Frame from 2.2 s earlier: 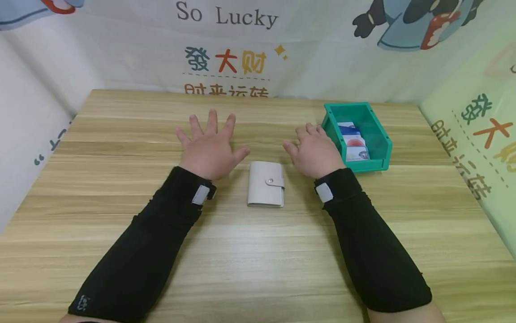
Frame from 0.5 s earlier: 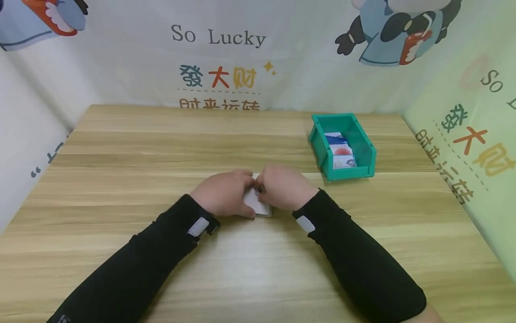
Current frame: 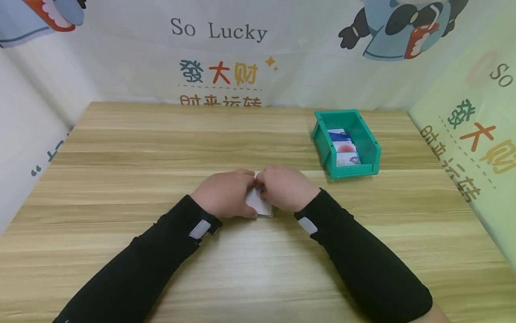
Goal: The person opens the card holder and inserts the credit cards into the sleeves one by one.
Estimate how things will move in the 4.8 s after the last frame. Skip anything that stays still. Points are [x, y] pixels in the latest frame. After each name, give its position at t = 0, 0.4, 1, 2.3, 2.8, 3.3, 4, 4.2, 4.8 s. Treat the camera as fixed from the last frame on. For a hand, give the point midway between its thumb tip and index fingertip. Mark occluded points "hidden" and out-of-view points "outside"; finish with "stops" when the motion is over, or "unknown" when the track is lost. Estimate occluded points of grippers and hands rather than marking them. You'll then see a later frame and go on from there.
cream snap-strap card holder: [258, 195] [258, 195] [259, 194] [258, 193] [253, 194] [245, 191] stops
left hand: [251, 198] [251, 197] [252, 196] [250, 185] [234, 174] [215, 186] [219, 191] stops
right hand: [255, 189] [256, 191] [268, 195] [266, 192] [266, 195] [267, 197] [266, 191] [265, 191] [263, 195]

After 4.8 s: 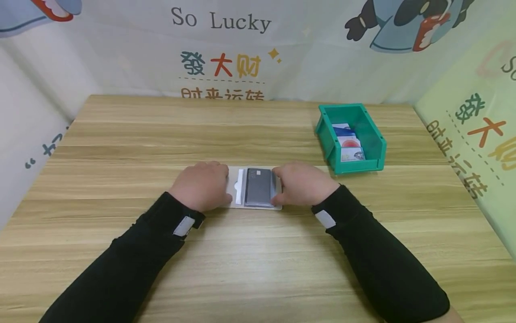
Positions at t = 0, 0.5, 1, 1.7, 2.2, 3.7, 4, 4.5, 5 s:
left hand: [221, 188] [222, 188] [229, 193] [238, 171] [228, 170] [226, 181] [226, 181] [228, 184] [234, 190]
right hand: [266, 191] [265, 194] [262, 189] [247, 185] [254, 186] [255, 184] [255, 183] [254, 184] [253, 179]

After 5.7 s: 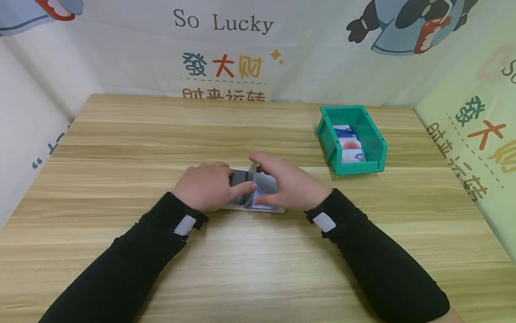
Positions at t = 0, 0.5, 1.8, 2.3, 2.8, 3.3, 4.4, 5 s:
right hand: [246, 177] [248, 172] [284, 154] [337, 136] [332, 151] [329, 150] [324, 149] [325, 147]

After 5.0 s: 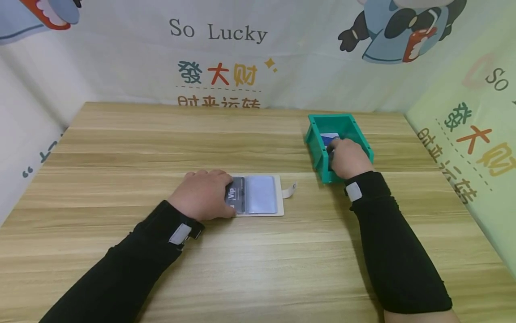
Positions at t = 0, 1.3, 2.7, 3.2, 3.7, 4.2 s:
pale lavender credit card: hidden [341, 137] [251, 174] [236, 184] [235, 190] [240, 191]
left hand: [229, 193] [229, 192] [239, 161] [228, 168] [229, 175] [233, 176]
right hand: [320, 152] [336, 131] [257, 168] [263, 196] stops

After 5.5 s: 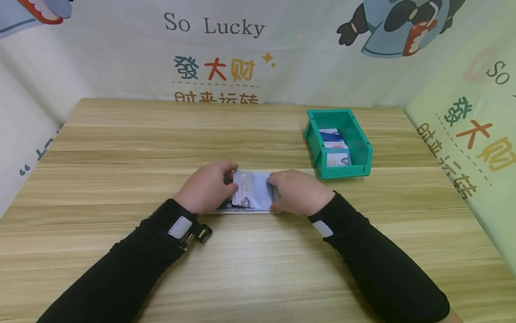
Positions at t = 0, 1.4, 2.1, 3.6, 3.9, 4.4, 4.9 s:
pale lavender credit card: [245, 189] [257, 191] [257, 190] [258, 191] [256, 190] [244, 188] [240, 190]
left hand: [234, 175] [244, 184] [245, 185] [234, 187] [234, 186] [230, 185] [228, 175]
right hand: [262, 194] [259, 190] [258, 178] [245, 183] [242, 188] [244, 198] [245, 201]

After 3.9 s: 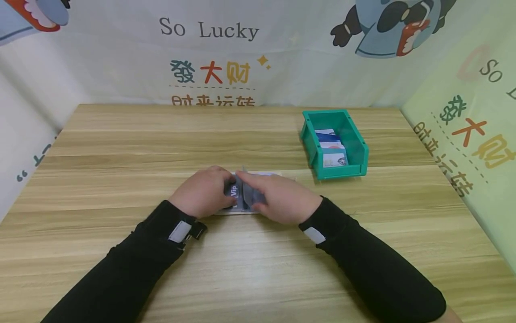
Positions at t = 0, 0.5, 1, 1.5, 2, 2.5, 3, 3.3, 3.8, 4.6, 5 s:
pale lavender credit card: [252, 191] [241, 189] stops
left hand: [231, 188] [227, 187] [225, 176] [229, 188] stops
right hand: [239, 189] [241, 200] [242, 202] [273, 173] [318, 149] [315, 155] stops

